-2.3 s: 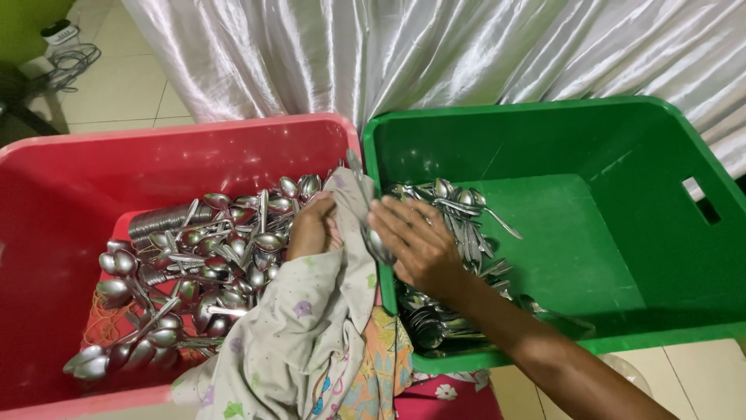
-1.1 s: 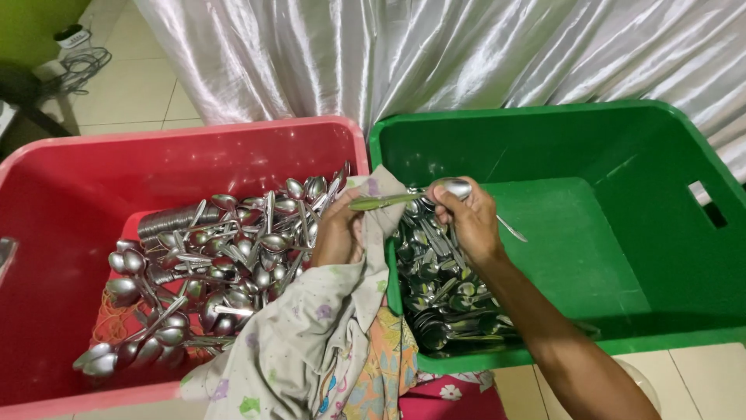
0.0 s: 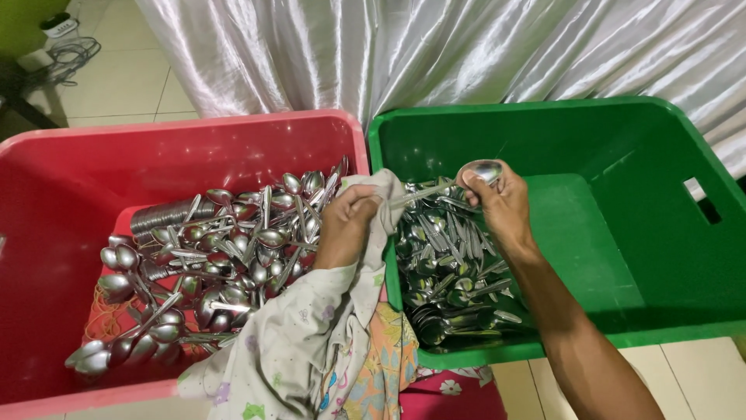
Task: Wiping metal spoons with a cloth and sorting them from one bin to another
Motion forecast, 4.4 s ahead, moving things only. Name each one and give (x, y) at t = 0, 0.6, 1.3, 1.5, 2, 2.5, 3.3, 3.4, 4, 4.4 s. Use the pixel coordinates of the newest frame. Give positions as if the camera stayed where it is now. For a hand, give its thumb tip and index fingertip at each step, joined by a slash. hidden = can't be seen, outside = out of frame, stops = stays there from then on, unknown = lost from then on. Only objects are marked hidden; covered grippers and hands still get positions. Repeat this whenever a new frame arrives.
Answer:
metal spoon: (441, 187) (350, 134) hidden hidden hidden hidden hidden hidden hidden hidden
metal spoon: hidden hidden hidden (411, 207) (441, 188) (392, 196) stops
left hand: (378, 202)/(384, 188) (358, 207)/(364, 185) (339, 195)/(342, 186) (338, 194)/(345, 182) (347, 196)/(356, 185) (346, 194)/(355, 184) (314, 185)/(336, 186) (335, 177)/(359, 184) (360, 192)/(363, 191) (329, 186)/(336, 184)
right hand: (469, 177)/(472, 172) (444, 175)/(437, 175) (426, 267)/(417, 253) (408, 203)/(407, 236) (435, 183)/(436, 157) (403, 208)/(392, 182) (403, 207)/(392, 203) (403, 208)/(392, 203) (399, 209)/(388, 203) (403, 210)/(395, 206)

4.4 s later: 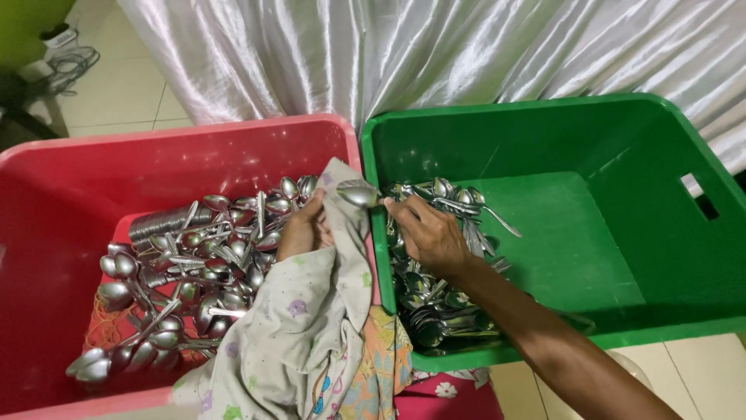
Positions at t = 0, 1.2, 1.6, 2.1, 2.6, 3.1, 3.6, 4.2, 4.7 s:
metal spoon: (388, 204) (393, 217) (387, 219) (390, 212) (409, 197) (419, 198) (416, 165) (373, 186) (372, 183)
left hand: (324, 191)/(331, 190) (332, 187)/(342, 177) (350, 195)/(361, 185) (342, 188)/(356, 176) (363, 195)/(381, 185) (359, 193)/(376, 186) (363, 202)/(372, 195) (352, 199)/(361, 194) (343, 193)/(352, 189)
right hand: (397, 214)/(389, 211) (399, 217)/(393, 219) (389, 218)/(382, 220) (396, 211)/(390, 215) (413, 196)/(405, 194) (420, 193)/(417, 179) (415, 188)/(413, 183) (386, 228)/(377, 221) (385, 220)/(377, 215)

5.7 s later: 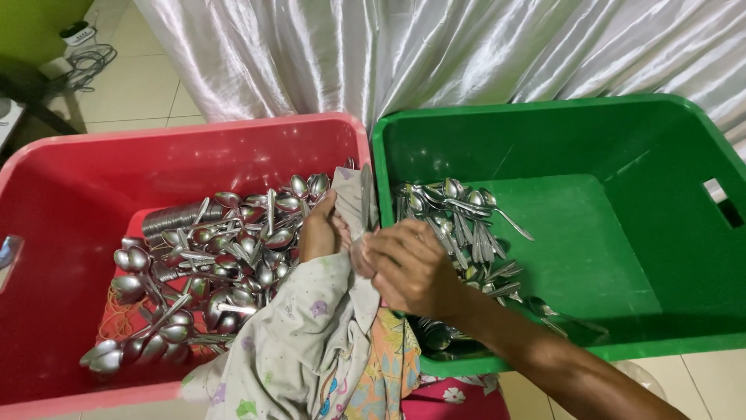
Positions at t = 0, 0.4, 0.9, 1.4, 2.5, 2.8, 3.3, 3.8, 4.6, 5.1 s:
metal spoon: (366, 222) (366, 210) (436, 158) (377, 177) (382, 205) (381, 199) (318, 207) hidden hidden hidden
left hand: (329, 193)/(338, 219) (336, 196)/(341, 220) (345, 201)/(349, 212) (360, 208)/(366, 201) (323, 188)/(332, 190) (346, 189)/(354, 179) (347, 204)/(352, 200) (350, 198)/(353, 188) (348, 192)/(350, 189) (345, 196)/(350, 195)
right hand: (376, 265)/(372, 261) (375, 250)/(373, 245) (461, 173)/(459, 162) (404, 199)/(408, 217) (409, 229)/(413, 241) (410, 225)/(415, 240) (364, 165)/(358, 160) (433, 247)/(442, 251) (440, 204)/(438, 199) (440, 186)/(433, 175)

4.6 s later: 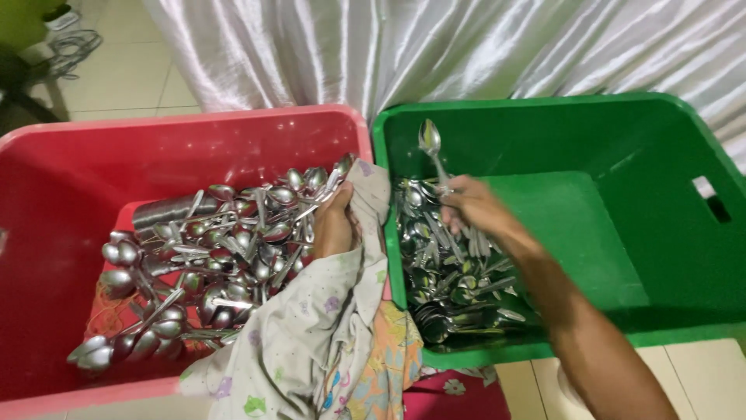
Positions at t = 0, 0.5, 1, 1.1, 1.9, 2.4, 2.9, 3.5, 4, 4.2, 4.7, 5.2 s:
metal spoon: (441, 170) (444, 164) (429, 183) (429, 171) (409, 191) (419, 195) (427, 195) (424, 184) (424, 181) (422, 178) (407, 193) (407, 194)
left hand: (352, 183)/(353, 181) (350, 187)/(354, 187) (383, 192)/(394, 189) (387, 184)/(404, 188) (373, 141)/(376, 168) (381, 160)/(377, 178) (361, 161)/(365, 181) (359, 154)/(365, 171) (347, 176)/(367, 195) (372, 171)/(387, 185) (363, 163)/(370, 178) (346, 169)/(353, 186)
right hand: (444, 197)/(441, 193) (446, 179)/(439, 168) (416, 199)/(411, 203) (421, 195)/(417, 201) (419, 195)/(416, 208) (429, 195)/(426, 210) (437, 197)/(432, 205) (437, 190)/(428, 180) (435, 189)/(428, 178) (432, 188)/(424, 175) (419, 201)/(406, 188) (419, 204)/(408, 190)

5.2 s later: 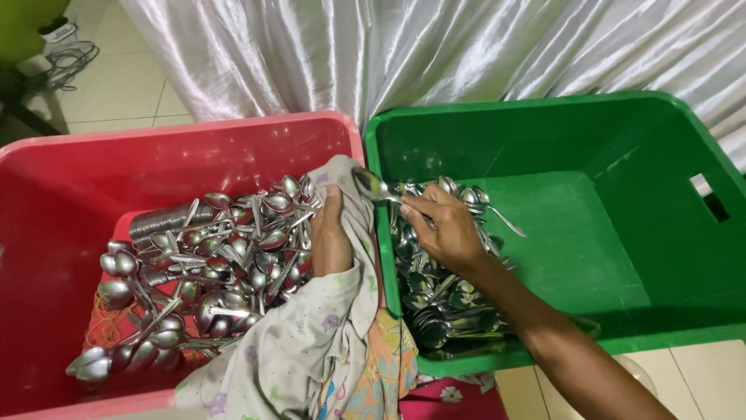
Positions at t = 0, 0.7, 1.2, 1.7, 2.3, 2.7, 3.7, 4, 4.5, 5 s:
white floral cloth: (307, 320) (310, 321) (317, 321) (310, 317) (304, 319) (292, 311) (300, 310) (299, 310) (306, 325) (303, 320)
metal spoon: (399, 201) (396, 186) (406, 188) (426, 204) (362, 190) (361, 201) (381, 200) (399, 192) (307, 208) hidden
left hand: (335, 179)/(345, 195) (361, 169)/(384, 191) (366, 191)/(374, 228) (365, 159)/(375, 183) (335, 178)/(352, 188) (282, 175)/(305, 176) (318, 173)/(337, 176) (307, 177)/(325, 181) (340, 198)/(364, 186) (347, 185)/(347, 200)
right hand: (412, 210)/(400, 196) (402, 209)/(395, 190) (414, 198)/(408, 195) (470, 169)/(458, 149) (395, 223)/(382, 218) (402, 233)/(388, 226) (422, 208)/(412, 211) (440, 200)/(434, 200) (343, 167)/(335, 148) (463, 236)/(471, 232)

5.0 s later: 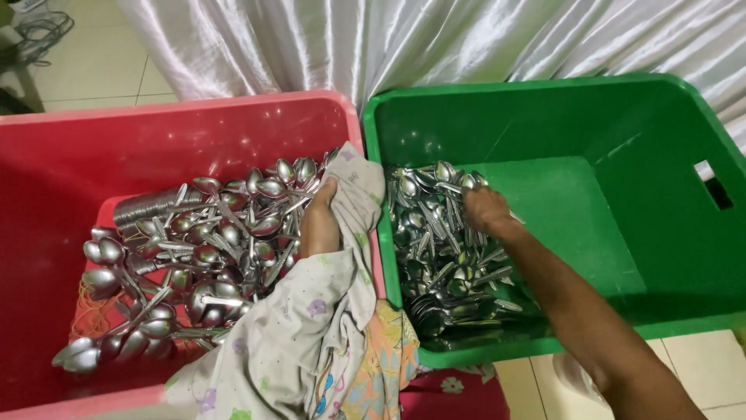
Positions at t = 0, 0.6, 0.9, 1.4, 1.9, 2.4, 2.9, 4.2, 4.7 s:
metal spoon: hidden (457, 128) (393, 192) (402, 192) (403, 195) (422, 178) (399, 191) (399, 179) (397, 167)
left hand: (346, 167)/(346, 182) (332, 177)/(350, 170) (354, 154)/(358, 173) (362, 156)/(367, 172) (344, 160)/(358, 167) (323, 177)/(340, 171) (331, 150)/(332, 162) (332, 167)/(346, 173) (302, 162)/(325, 161)
right hand: (462, 218)/(470, 213) (465, 148)/(475, 173) (404, 207)/(425, 220) (413, 204)/(435, 214) (417, 205)/(438, 211) (440, 185)/(429, 181) (415, 203)/(417, 208) (427, 201)/(405, 178) (432, 196)/(411, 172)

